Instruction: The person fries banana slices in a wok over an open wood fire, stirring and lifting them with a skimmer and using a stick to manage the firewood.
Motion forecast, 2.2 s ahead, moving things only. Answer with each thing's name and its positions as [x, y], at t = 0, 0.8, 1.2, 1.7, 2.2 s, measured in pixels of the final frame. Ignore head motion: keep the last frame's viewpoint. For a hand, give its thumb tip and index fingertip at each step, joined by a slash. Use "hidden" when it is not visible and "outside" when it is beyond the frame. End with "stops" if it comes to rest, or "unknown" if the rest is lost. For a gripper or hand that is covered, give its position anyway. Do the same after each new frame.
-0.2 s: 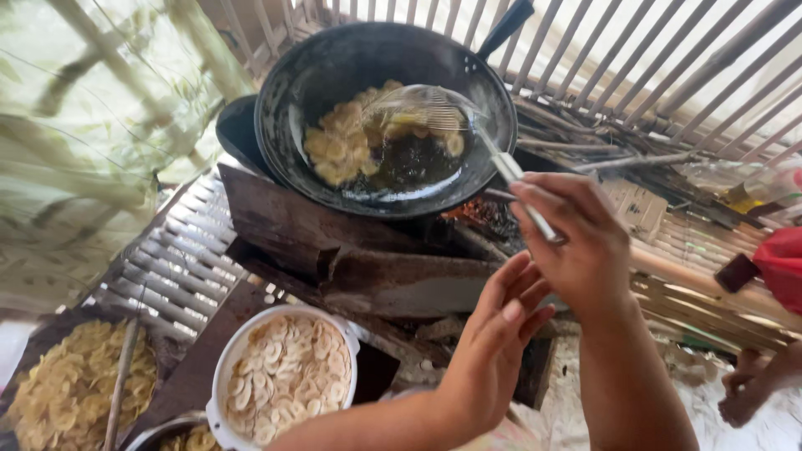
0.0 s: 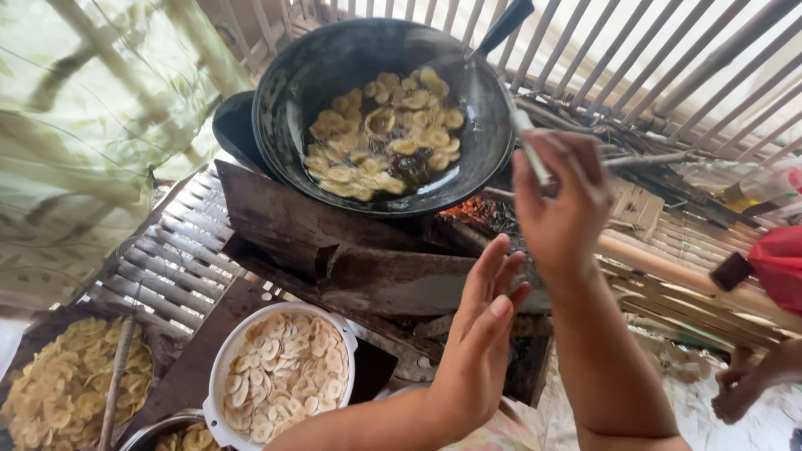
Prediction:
metal wire skimmer: [494, 83] [425, 148] [463, 134] [454, 104] [444, 181]
left hand: [501, 300]/[501, 243] [488, 304]/[506, 259] [510, 300]/[513, 254] [480, 300]/[469, 247] [449, 293]/[476, 252]
right hand: [517, 143]/[523, 130] [468, 243]/[462, 222] [506, 231]/[504, 213] [478, 156]/[487, 142] [485, 286]/[481, 265]

